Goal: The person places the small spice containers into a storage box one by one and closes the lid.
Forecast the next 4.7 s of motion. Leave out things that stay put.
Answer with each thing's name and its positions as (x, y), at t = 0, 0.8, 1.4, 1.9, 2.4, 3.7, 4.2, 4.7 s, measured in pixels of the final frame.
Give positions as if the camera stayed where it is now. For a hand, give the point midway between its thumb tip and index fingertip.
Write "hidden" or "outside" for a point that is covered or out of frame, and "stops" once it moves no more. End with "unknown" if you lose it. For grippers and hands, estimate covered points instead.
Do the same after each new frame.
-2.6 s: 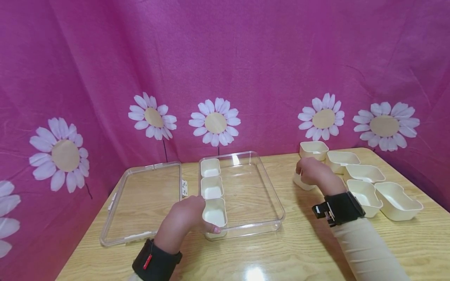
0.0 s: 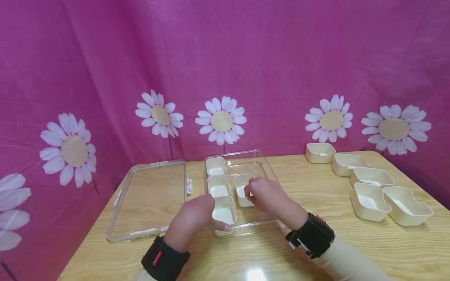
clear plastic storage box: (246, 194) (247, 193) (246, 193) (247, 193) (248, 197) (247, 208) stops
small cream spice container: (245, 191) (241, 183) (240, 180) (239, 177) (243, 179) (244, 181) (244, 177) (244, 177)
left hand: (224, 217) (224, 217) (224, 217) (224, 217) (222, 219) (214, 218) stops

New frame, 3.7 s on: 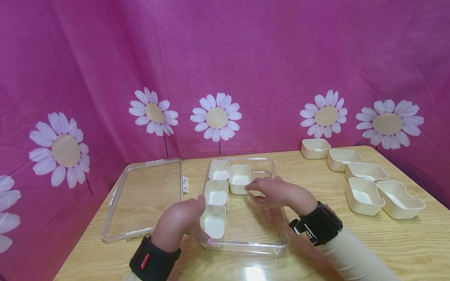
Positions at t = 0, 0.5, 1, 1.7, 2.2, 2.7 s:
clear plastic storage box: (243, 205) (244, 205) (243, 205) (244, 186) stops
small cream spice container: (240, 179) (240, 175) (240, 174) (233, 161) stops
left hand: (210, 216) (211, 215) (211, 215) (219, 202) stops
right hand: (251, 192) (252, 190) (252, 188) (263, 185) (280, 178) (320, 168)

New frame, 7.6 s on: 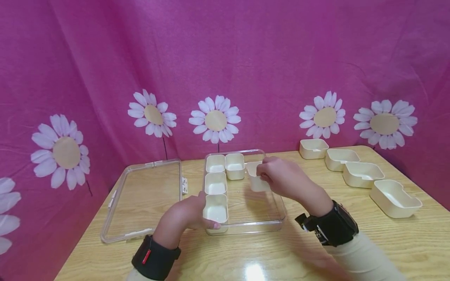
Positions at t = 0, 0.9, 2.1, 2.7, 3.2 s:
small cream spice container: (257, 176) (242, 194) (237, 185) stops
right hand: (265, 177) (252, 199) (248, 199) stops

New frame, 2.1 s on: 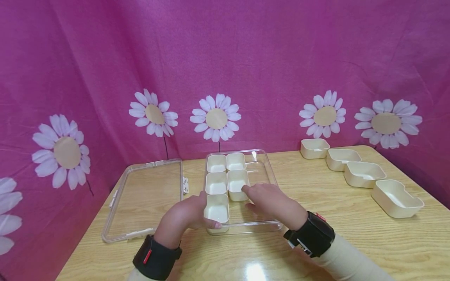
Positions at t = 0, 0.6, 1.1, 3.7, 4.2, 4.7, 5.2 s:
small cream spice container: (365, 174) (365, 174) (365, 174) (321, 181) (306, 180) (292, 179) (291, 179)
right hand: (249, 199) (249, 199) (249, 197) (308, 178) unknown

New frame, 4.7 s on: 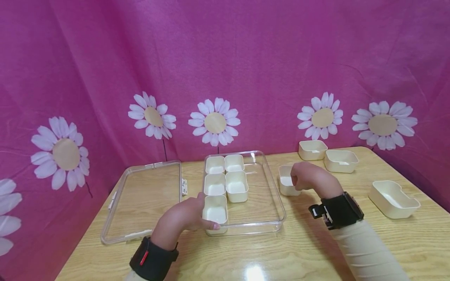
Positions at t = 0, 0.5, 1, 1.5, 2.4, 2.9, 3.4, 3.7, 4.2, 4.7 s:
small cream spice container: (290, 180) (288, 180) (283, 168) (275, 165) (255, 188) (252, 198) (244, 206) (241, 211) stops
right hand: (297, 184) (294, 181) (293, 171) (283, 172) (266, 193) (262, 201) (256, 209) (256, 211) stops

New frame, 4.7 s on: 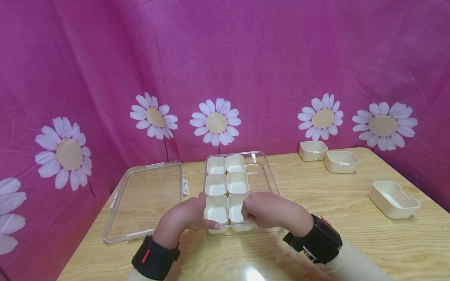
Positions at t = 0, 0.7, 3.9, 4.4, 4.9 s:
small cream spice container: (394, 199) (394, 199) (358, 192) (340, 191) (320, 191)
right hand: (259, 212) (251, 214) (341, 182) (323, 184) (300, 177)

